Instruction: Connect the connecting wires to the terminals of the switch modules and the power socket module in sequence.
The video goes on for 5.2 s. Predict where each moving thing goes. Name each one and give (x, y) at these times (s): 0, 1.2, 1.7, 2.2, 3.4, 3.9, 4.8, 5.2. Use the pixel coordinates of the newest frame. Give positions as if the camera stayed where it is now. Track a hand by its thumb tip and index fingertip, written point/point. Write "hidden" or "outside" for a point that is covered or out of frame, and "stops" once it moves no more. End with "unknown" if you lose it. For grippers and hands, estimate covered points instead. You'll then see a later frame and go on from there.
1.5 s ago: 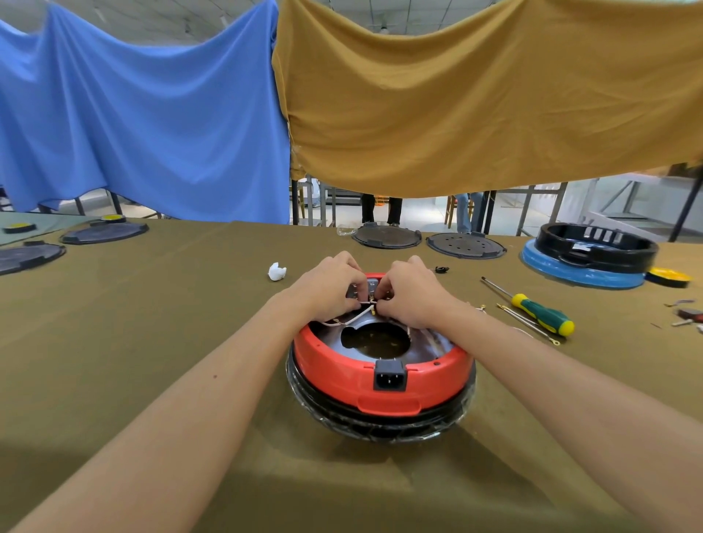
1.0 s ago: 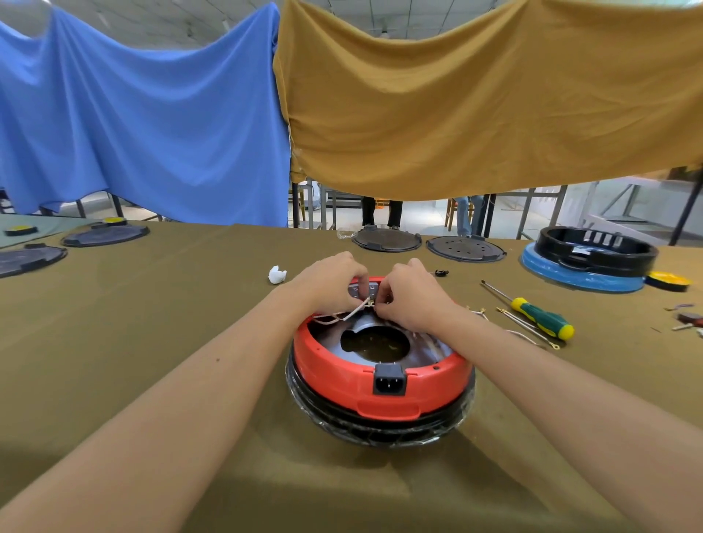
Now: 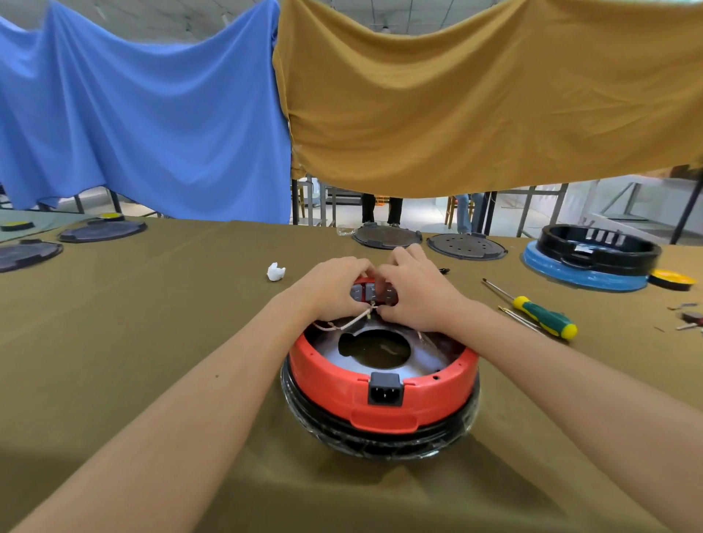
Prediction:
left hand: (369, 303)/(374, 273) (366, 303)/(372, 276) (361, 303)/(373, 278) (371, 308)/(375, 306) stops
right hand: (374, 307)/(382, 285) (378, 315)/(377, 267) (391, 313)/(395, 283) (392, 309)/(392, 317) (391, 313)/(388, 315) (390, 311)/(394, 320) (389, 312)/(393, 317) (390, 311)/(387, 313)

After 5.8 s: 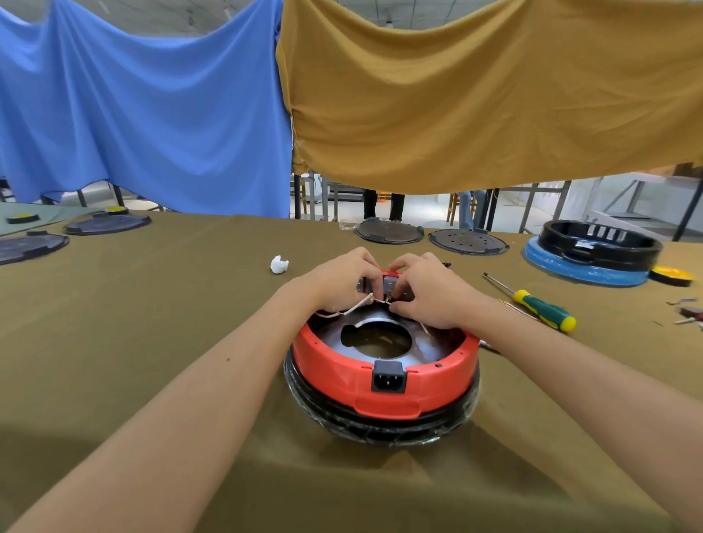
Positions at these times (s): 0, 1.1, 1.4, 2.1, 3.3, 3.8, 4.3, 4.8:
white connecting wire with brass terminals: (358, 306) (357, 303) (356, 307) (367, 311) (363, 313) (366, 320) stops
left hand: (371, 298)/(379, 300) (378, 300)/(380, 284) (384, 297)/(388, 269) (374, 296)/(386, 269) (365, 296)/(382, 270) (369, 305)/(380, 287) (373, 306)/(375, 309) (373, 306)/(374, 309)
right hand: (387, 306)/(393, 306) (388, 302)/(397, 277) (383, 301)/(394, 281) (385, 298)/(394, 279) (382, 287)/(391, 274) (395, 300)/(396, 305) (391, 307)/(388, 308) (392, 307)/(390, 306)

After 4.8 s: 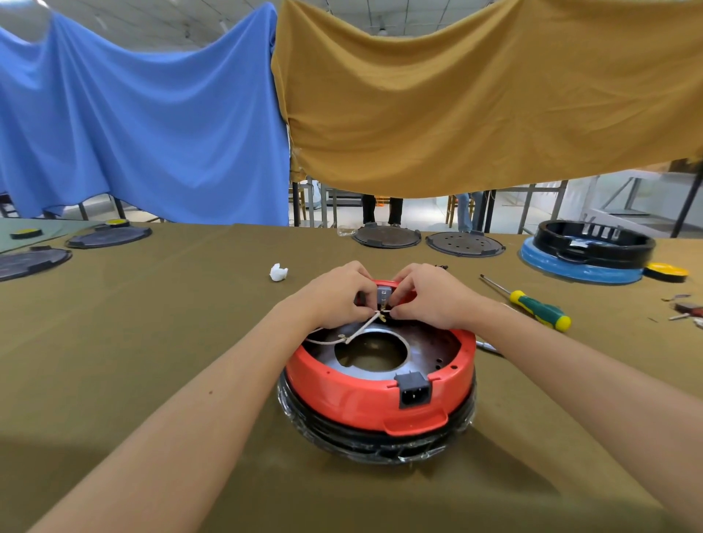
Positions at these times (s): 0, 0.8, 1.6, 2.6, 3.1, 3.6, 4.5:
left hand: (371, 310)/(371, 313) (370, 311)/(371, 312) (370, 311)/(371, 311) (370, 309)/(372, 312) (370, 308)/(371, 311) (371, 310)/(372, 312) (375, 305)/(379, 280)
right hand: (389, 311)/(387, 310) (393, 311)/(384, 306) (393, 313)/(385, 306) (396, 311)/(384, 309) (395, 311)/(384, 308) (395, 310)/(385, 308) (380, 305)/(392, 293)

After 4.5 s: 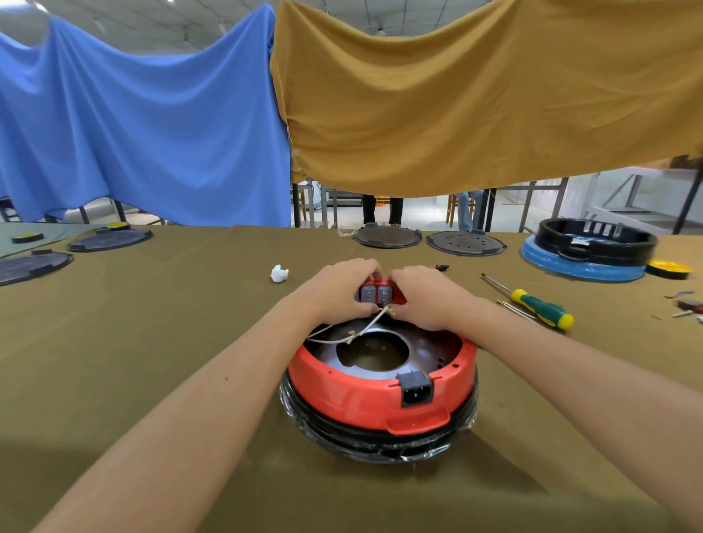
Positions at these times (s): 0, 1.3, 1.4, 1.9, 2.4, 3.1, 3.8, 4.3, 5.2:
red round cooker base: (380, 371) (380, 371) (380, 371) (379, 370) (376, 374) (371, 373) (371, 372) (371, 372) (393, 357)
white connecting wire with brass terminals: (370, 324) (367, 327) (366, 327) (354, 338) (355, 336) (346, 339) (343, 323) (343, 324) (401, 302)
left hand: (376, 306)/(380, 281) (358, 304)/(368, 279) (355, 313)/(361, 273) (347, 307)/(353, 289) (361, 310)/(354, 291) (362, 307)/(350, 291) (361, 309)/(351, 292) (360, 311)/(354, 286) (341, 280)/(341, 279)
right hand: (381, 306)/(393, 293) (369, 307)/(382, 285) (370, 307)/(382, 284) (371, 306)/(388, 287) (369, 308)/(390, 289) (377, 310)/(393, 291) (384, 312)/(388, 290) (374, 310)/(392, 292) (413, 303)/(422, 281)

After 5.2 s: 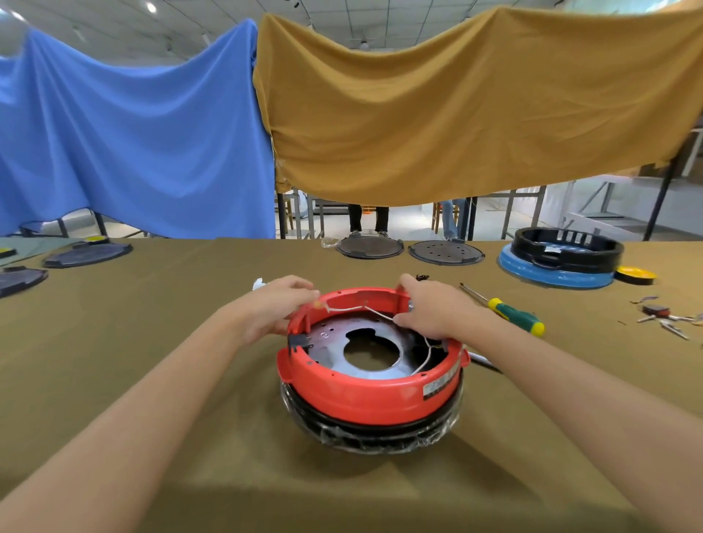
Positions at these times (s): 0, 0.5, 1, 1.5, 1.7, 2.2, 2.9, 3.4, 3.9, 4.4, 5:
red round cooker base: (372, 369) (373, 368) (384, 367) (383, 369) (384, 371) (385, 373) (387, 377) stops
white connecting wire with brass terminals: (379, 314) (391, 312) (426, 332) (415, 314) (412, 314) (414, 319) (419, 323) (425, 336) (432, 334) (429, 331) (439, 364)
left hand: (320, 294)/(320, 293) (322, 308)/(323, 303) (310, 321)/(326, 306) (316, 312)/(332, 300) (316, 314)/(333, 301) (315, 315)/(333, 301) (316, 317)/(338, 303) stops
right hand: (391, 315)/(400, 293) (410, 317)/(427, 317) (347, 304)/(349, 291) (360, 273)/(353, 286) (358, 266)/(345, 275) (359, 276)/(359, 288) (358, 297)/(350, 303) (345, 304)/(335, 315) (345, 302)/(337, 308) (343, 299)/(340, 302) (338, 316)/(338, 321)

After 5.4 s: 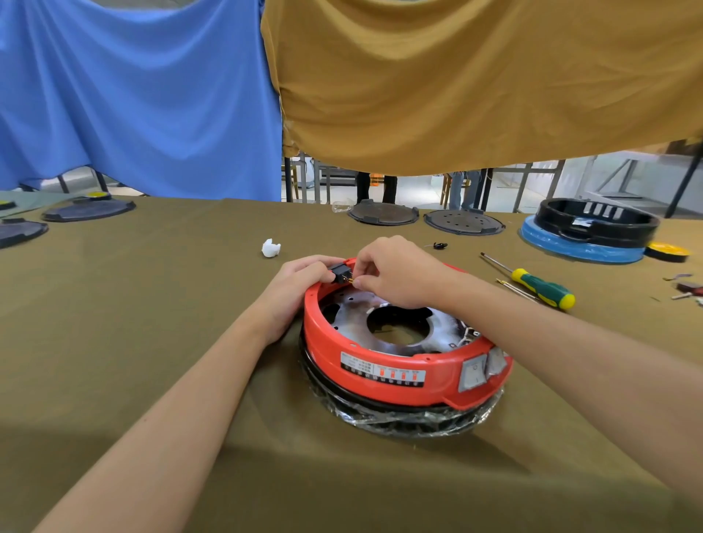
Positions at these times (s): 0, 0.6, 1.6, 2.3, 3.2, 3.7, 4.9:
red round cooker base: (404, 348) (405, 348) (407, 347) (405, 346) (401, 346) (402, 348) (395, 335)
white connecting wire with brass terminals: (467, 333) (467, 332) (469, 333) (466, 334) (384, 284) (443, 305) (416, 277)
left hand: (330, 281)/(353, 269) (331, 281)/(353, 268) (330, 282)/(348, 272) (331, 284)/(350, 274) (344, 279)/(351, 266) (379, 280)/(384, 252) (341, 258)/(362, 253)
right hand: (354, 278)/(356, 285) (355, 275)/(358, 283) (349, 282)/(356, 278) (345, 275)/(354, 283) (392, 284)/(396, 277) (387, 278)/(394, 259) (439, 268)/(424, 251)

